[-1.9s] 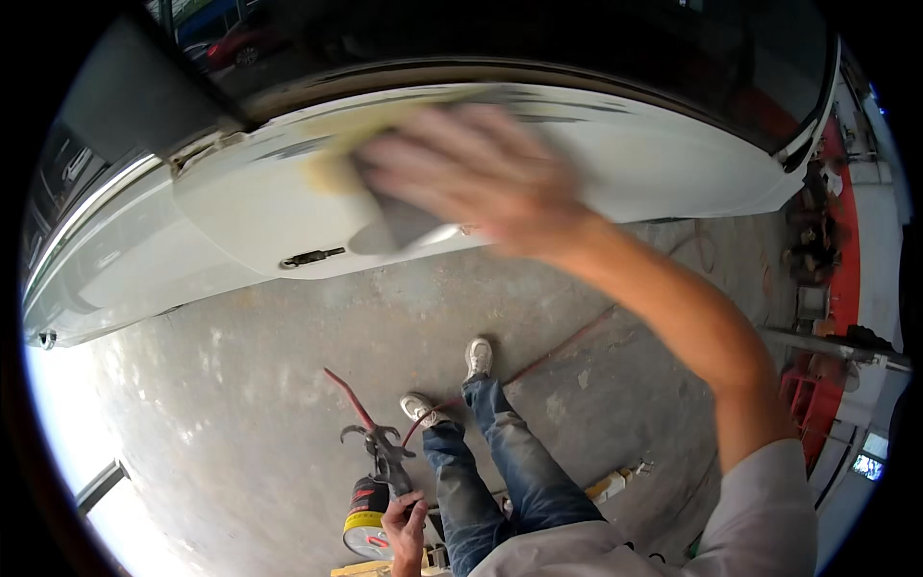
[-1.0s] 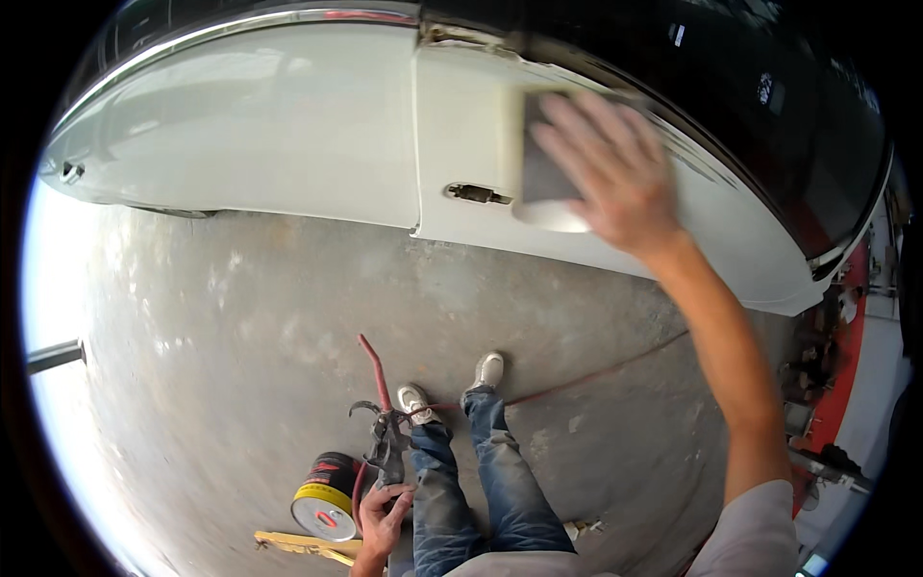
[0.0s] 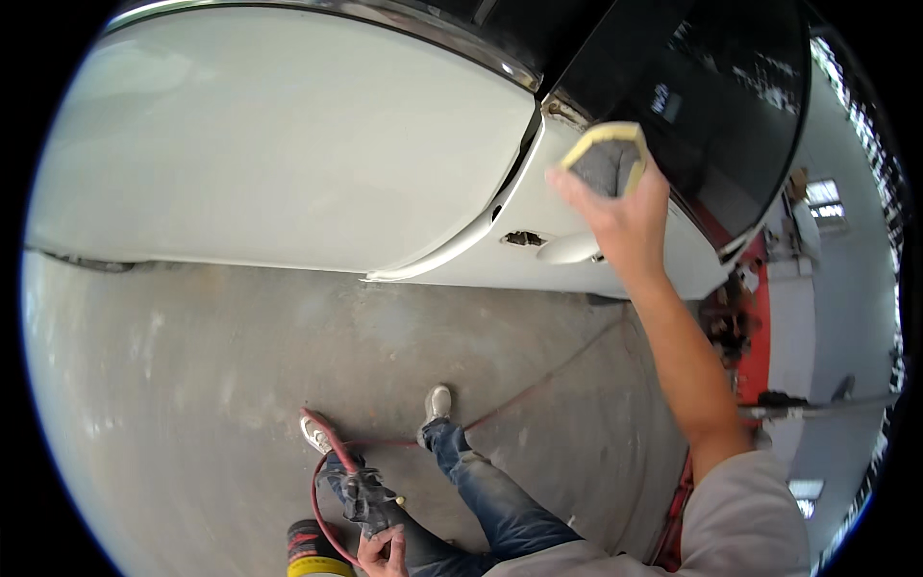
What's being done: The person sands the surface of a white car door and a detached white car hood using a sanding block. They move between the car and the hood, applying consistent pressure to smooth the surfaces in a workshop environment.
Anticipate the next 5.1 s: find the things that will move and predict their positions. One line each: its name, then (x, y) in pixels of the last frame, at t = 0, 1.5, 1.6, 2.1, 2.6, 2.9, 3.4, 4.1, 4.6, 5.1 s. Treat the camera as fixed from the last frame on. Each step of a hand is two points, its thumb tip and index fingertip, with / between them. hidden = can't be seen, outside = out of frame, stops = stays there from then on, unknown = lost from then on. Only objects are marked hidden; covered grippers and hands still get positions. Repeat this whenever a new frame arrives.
grey and yellow sanding block: (603, 162) (571, 171) (560, 186) (541, 222) (614, 201) (563, 169) (659, 228) (603, 224) (632, 246) (616, 211)
air blow gun with red hose: (366, 499) (294, 482) (295, 483) (291, 486) (322, 493) (384, 496) (406, 510) (422, 507) (423, 504) (442, 486)
left hand: (403, 534)/(399, 527) (326, 529)/(325, 521) (327, 528)/(326, 521) (319, 530)/(324, 528) (355, 536)/(355, 530) (423, 535)/(421, 529) (445, 542)/(443, 537) (467, 533)/(464, 528) (468, 531)/(458, 525) (478, 521)/(478, 518)
right hand: (554, 173)/(585, 154) (553, 152)/(575, 163) (537, 168)/(562, 175) (513, 211)/(538, 212) (608, 229)/(597, 176) (564, 188)/(560, 139) (657, 243)/(657, 211) (589, 241)/(594, 214) (619, 263)/(624, 234) (608, 237)/(614, 200)

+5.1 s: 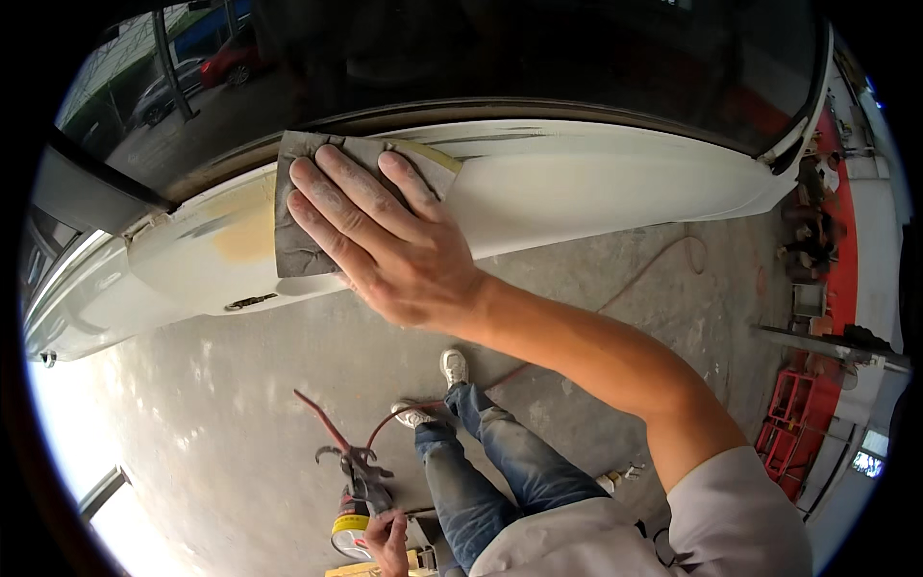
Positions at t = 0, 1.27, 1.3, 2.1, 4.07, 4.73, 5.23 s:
grey and yellow sanding block: (353, 202) (482, 201) (553, 201) (445, 190) (553, 524) (495, 568) outside
air blow gun with red hose: (366, 480) (382, 465) (384, 471) (381, 482) (652, 325) (461, 348) (396, 356)
left hand: (399, 515)/(402, 512) (416, 510)/(415, 504) (418, 513)/(415, 506) (418, 520)/(417, 513) (551, 541)/(539, 519) outside/(472, 570) outside
right hand: (359, 245)/(317, 204) (488, 233)/(456, 203) (539, 225)/(516, 200) (435, 225)/(399, 186) (632, 318)/(624, 320) (440, 354)/(454, 351) (382, 367)/(395, 366)

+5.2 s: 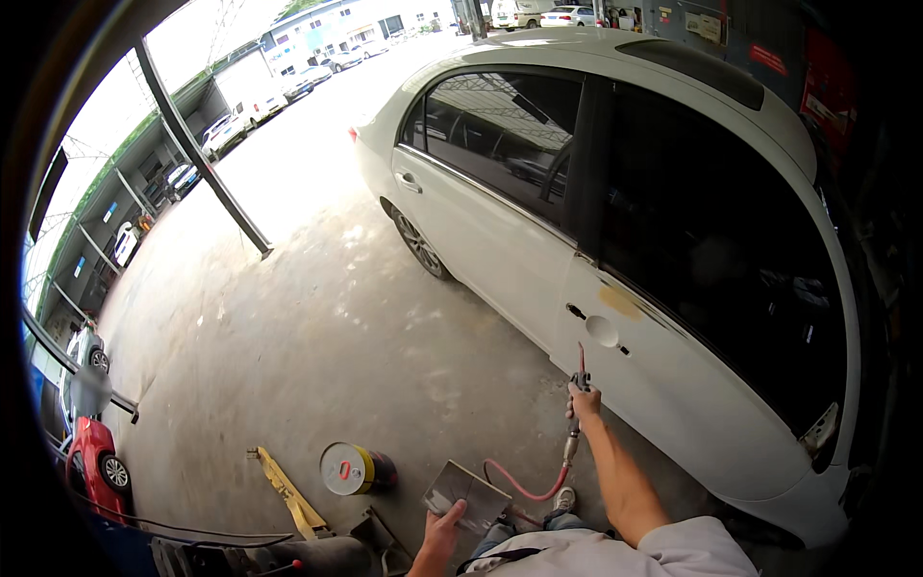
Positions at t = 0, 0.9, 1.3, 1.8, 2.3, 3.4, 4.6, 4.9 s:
grey and yellow sanding block: (467, 498) (502, 513) (506, 539) (498, 522) (515, 517) (593, 541) outside outside
air blow gun with red hose: (581, 389) (600, 340) (734, 392) outside outside outside (758, 499) (800, 534)
left hand: (462, 502)/(456, 486) (497, 515)/(490, 501) (507, 546)/(494, 531) (501, 529)/(495, 523) (525, 524)/(514, 520) (587, 547)/(587, 537) outside outside
right hand: (572, 387)/(575, 393) (600, 332)/(604, 344) (734, 378)/(732, 368) outside outside outside (760, 490)/(757, 495) (809, 515)/(801, 525)

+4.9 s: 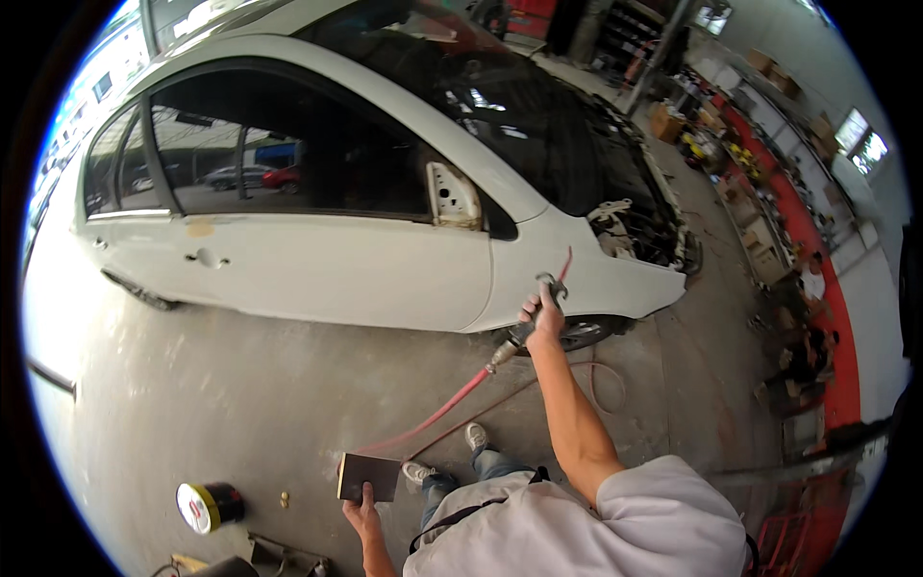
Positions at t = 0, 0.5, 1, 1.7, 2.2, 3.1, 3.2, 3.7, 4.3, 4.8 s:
grey and yellow sanding block: (369, 479) (424, 443) (544, 446) (597, 404) (602, 393) (659, 391) (661, 376) hidden hidden hidden
air blow gun with red hose: (539, 306) (516, 406) (650, 368) (773, 360) (783, 356) (796, 293) (796, 282) (775, 234) (730, 154) (700, 118)
left hand: (363, 485)/(363, 482) (417, 449)/(419, 447) (544, 449)/(538, 455) (599, 398)/(585, 409) (605, 392)/(593, 402) (664, 390)/(660, 395) (666, 374)/(662, 378) (688, 318)/(684, 324) (703, 264)/(701, 270) (678, 230)/(677, 234)
right hand: (530, 283)/(528, 297) (507, 388)/(506, 394) (654, 352)/(646, 353) (786, 351)/(779, 338) (791, 345)/(785, 340) (801, 289)/(796, 284) (801, 279)/(797, 274) (779, 231)/(774, 226) (732, 152)/(726, 149) (703, 117)/(698, 113)

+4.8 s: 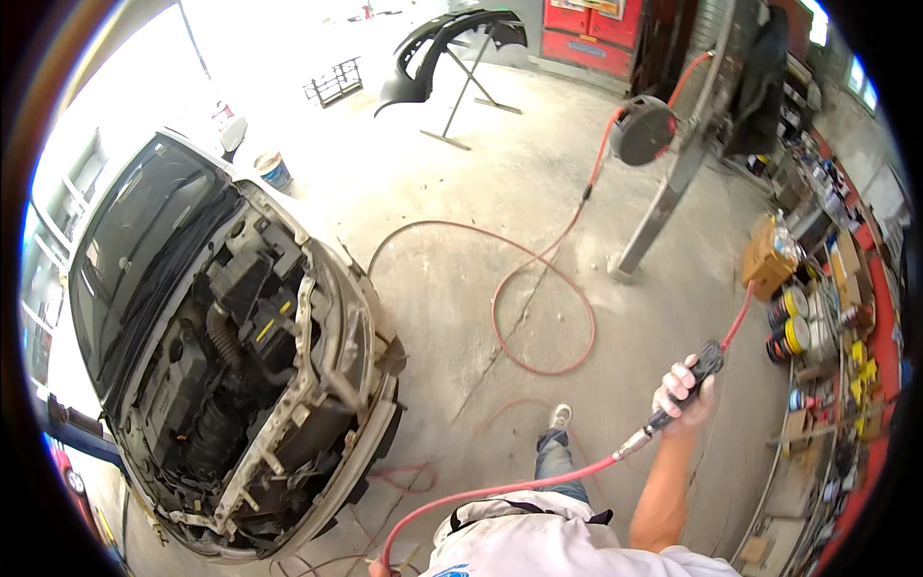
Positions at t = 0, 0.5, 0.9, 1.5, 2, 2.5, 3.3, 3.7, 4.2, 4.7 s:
grey and yellow sanding block: hidden hidden hidden hidden hidden hidden (305, 122) (296, 82) (303, 58) (295, 72)
air blow gun with red hose: (689, 382) (575, 152) (518, 67) (412, 59) (361, 60) (343, 46) (350, 48) (373, 41) (374, 46) (329, 65)
left hand: (386, 550)/(386, 552) (471, 454)/(472, 461) (469, 360)/(472, 366) (493, 265)/(501, 264) (445, 185)/(451, 181) (355, 170)/(361, 171) (298, 123)/(303, 123) (294, 82)/(295, 83) (301, 58)/(301, 58) (295, 70)/(294, 74)
right hand: (714, 381)/(693, 358) (586, 144)/(566, 141) (529, 64)/(512, 59) (416, 50)/(406, 52) (358, 51)/(352, 54) (344, 40)/(339, 42) (347, 46)/(349, 46) (371, 39)/(373, 39) (373, 45)/(374, 45) (328, 65)/(331, 66)

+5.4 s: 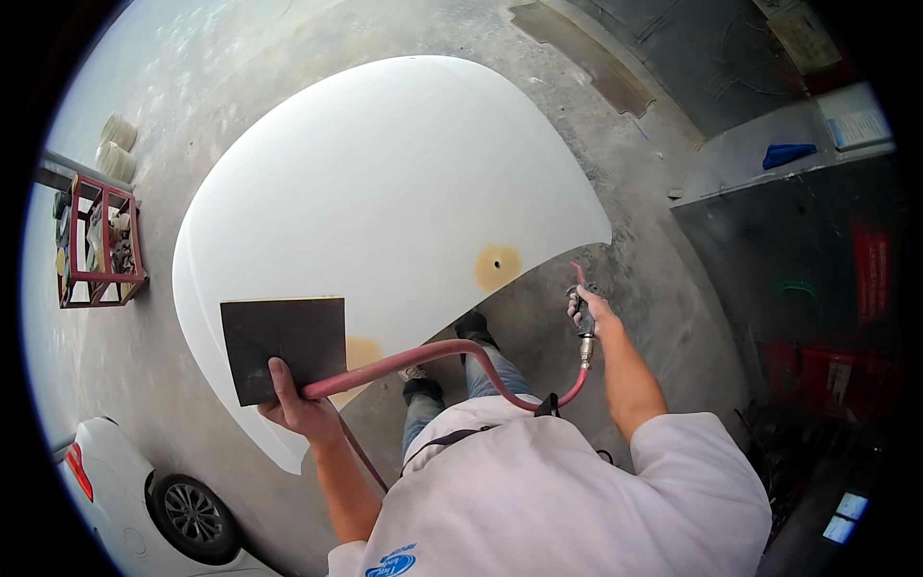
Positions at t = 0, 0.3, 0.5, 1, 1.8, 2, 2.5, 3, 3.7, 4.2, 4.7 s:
grey and yellow sanding block: (284, 348) (342, 457) (399, 491) (430, 471) (382, 397) (366, 429) (320, 435) (255, 383) (295, 435) (210, 343) (175, 295)
air blow gun with red hose: (583, 310) (584, 218) (518, 150) (389, 183) (326, 344) (313, 407) (355, 500) (429, 552) (427, 537) (419, 537) (411, 529)
left hand: (271, 374)/(266, 359) (331, 461)/(338, 460) (374, 480)/(386, 480) (421, 477)/(427, 482) (376, 413)/(375, 396) (365, 441)/(369, 427) (374, 494)/(372, 491) (430, 529)/(436, 527) (428, 507)/(437, 511) (424, 507)/(434, 511) (423, 499)/(429, 496)
right hand: (575, 288)/(574, 298) (572, 206)/(574, 213) (508, 137)/(512, 146) (371, 183)/(380, 188) (322, 368)/(319, 359) (326, 412)/(327, 411) (315, 428)/(315, 427) (266, 395)/(254, 389) (304, 434)/(292, 438) (227, 355)/(209, 349) (184, 308)/(174, 299)

